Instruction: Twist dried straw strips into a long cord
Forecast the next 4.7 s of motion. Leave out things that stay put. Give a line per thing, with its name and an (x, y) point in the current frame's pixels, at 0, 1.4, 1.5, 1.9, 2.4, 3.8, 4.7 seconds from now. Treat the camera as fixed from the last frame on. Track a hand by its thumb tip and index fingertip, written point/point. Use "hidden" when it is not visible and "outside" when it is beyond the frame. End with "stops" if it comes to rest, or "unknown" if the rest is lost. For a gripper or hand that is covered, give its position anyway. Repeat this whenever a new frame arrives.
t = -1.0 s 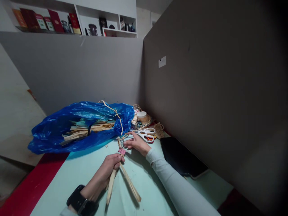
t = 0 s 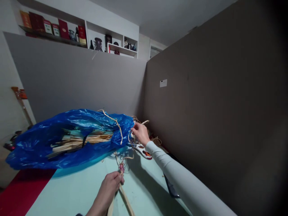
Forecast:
twisted straw cord with loose ends: (122, 158) (125, 155) (125, 153) (125, 153) (126, 154) (126, 153) (126, 156)
left hand: (126, 173)/(123, 183) (129, 178)/(126, 184) (130, 180)/(126, 184) (125, 183)/(126, 192) (129, 191)/(131, 195) (128, 177)/(125, 185) (131, 177)/(125, 187)
right hand: (132, 129)/(131, 129) (125, 177)/(126, 188) (126, 177)/(127, 187) (126, 179)/(124, 186) (128, 180)/(126, 184) (129, 181)/(130, 177) (138, 188)/(136, 192)

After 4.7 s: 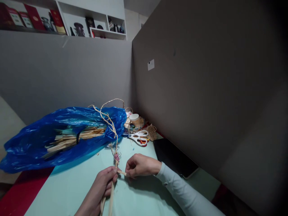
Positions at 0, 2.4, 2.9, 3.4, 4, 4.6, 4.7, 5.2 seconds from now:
twisted straw cord with loose ends: (117, 147) hidden (101, 128) stops
right hand: (130, 175)/(128, 178) (115, 121)/(115, 122) (88, 137)/(87, 137) (98, 135)/(97, 137) (99, 139)/(99, 141) (99, 137)/(98, 138) (98, 138)/(97, 138) (98, 141)/(99, 142)

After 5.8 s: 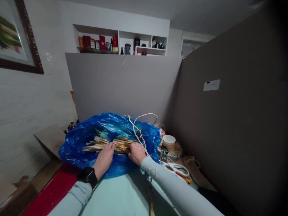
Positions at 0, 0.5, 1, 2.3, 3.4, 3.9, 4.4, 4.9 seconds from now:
dried straw strip: hidden hidden hidden (123, 149) (130, 147) (132, 159) (158, 164) (166, 167)
left hand: (108, 153)/(115, 145) (110, 151)/(116, 145) (109, 152)/(114, 145) (111, 152)/(117, 144) (107, 155)/(113, 145) (123, 152)/(122, 150) (147, 176)/(141, 176) (161, 182)/(156, 187)
right hand: (130, 151)/(130, 152) (128, 152)/(128, 151) (127, 150)/(127, 149) (128, 153)/(126, 153) (152, 145)/(151, 149) (153, 172)/(157, 179) (179, 161)/(172, 157) (160, 182)/(159, 180)

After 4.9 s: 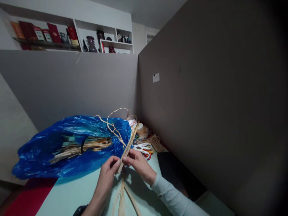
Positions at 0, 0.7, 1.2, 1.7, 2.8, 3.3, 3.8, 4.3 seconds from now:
dried straw strip: (128, 147) (123, 153) (122, 156) (122, 156) (121, 157) (120, 157) (120, 159) (120, 155)
left hand: (123, 159)/(121, 164) (124, 161)/(122, 165) (124, 163)/(121, 166) (124, 162)/(122, 166) (124, 164)/(120, 162) (123, 162)/(120, 164) (122, 165)/(119, 172) (121, 167)/(120, 170)
right hand: (122, 159)/(123, 159) (121, 162)/(124, 162) (122, 164)/(124, 165) (122, 162)/(124, 165) (122, 165)/(122, 168) (122, 162)/(124, 164) (121, 166)/(123, 167) (121, 169)/(123, 168)

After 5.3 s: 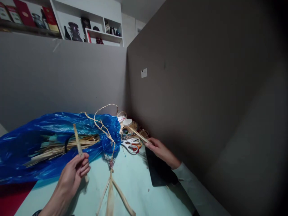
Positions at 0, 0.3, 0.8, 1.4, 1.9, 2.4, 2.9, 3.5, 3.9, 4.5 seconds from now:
twisted straw cord with loose ends: (113, 152) (113, 152) (113, 152) (110, 155) (108, 157) (108, 158) (108, 159) (110, 162) (109, 162) (106, 163)
dried straw strip: (81, 152) (100, 167) (147, 178) (126, 182) (126, 176) (127, 183) (137, 194) (134, 189) (127, 174) (114, 175)
dried straw strip: (140, 136) (145, 141) (154, 154) stops
left hand: (89, 155)/(87, 158) (108, 167)/(107, 175) (109, 181)/(107, 185) (113, 179)/(108, 181) (116, 182)/(109, 185) (111, 178)/(110, 186) (111, 183)/(112, 190) (115, 176)/(111, 186) (115, 177)/(112, 186) (113, 181)/(111, 181)
right hand: (144, 144)/(145, 147) (139, 148)/(137, 143) (120, 151)/(121, 155) (116, 180)/(118, 182) (111, 177)/(118, 182) (112, 181)/(112, 184) (111, 180)/(112, 182) (111, 180)/(113, 187) (119, 178)/(119, 182) (110, 177)/(113, 184)

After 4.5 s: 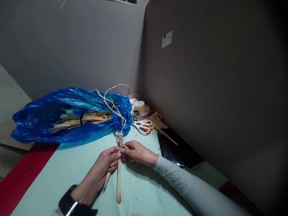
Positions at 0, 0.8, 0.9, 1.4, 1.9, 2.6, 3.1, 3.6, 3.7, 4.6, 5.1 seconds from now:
dried straw strip: (126, 149) (129, 147) (130, 148) (131, 162) (128, 159) (127, 154) (128, 151) (136, 166) (135, 167) (119, 161) (124, 170)
left hand: (126, 153)/(124, 153) (127, 166)/(128, 158) (128, 164)/(128, 162) (130, 149)/(126, 152) (125, 152)/(123, 158) (128, 155)/(124, 156) (123, 159)/(122, 165) (126, 152)/(125, 157) (128, 150)/(127, 152) (124, 154)/(124, 159) (127, 156)/(127, 161)
right hand: (122, 149)/(125, 156) (123, 152)/(123, 158) (123, 153)/(124, 158) (123, 151)/(125, 160) (127, 158)/(127, 161) (120, 152)/(126, 160) (127, 154)/(126, 162) (123, 154)/(125, 162) (122, 153)/(124, 162) (122, 166)/(119, 163) (121, 154)/(128, 162)

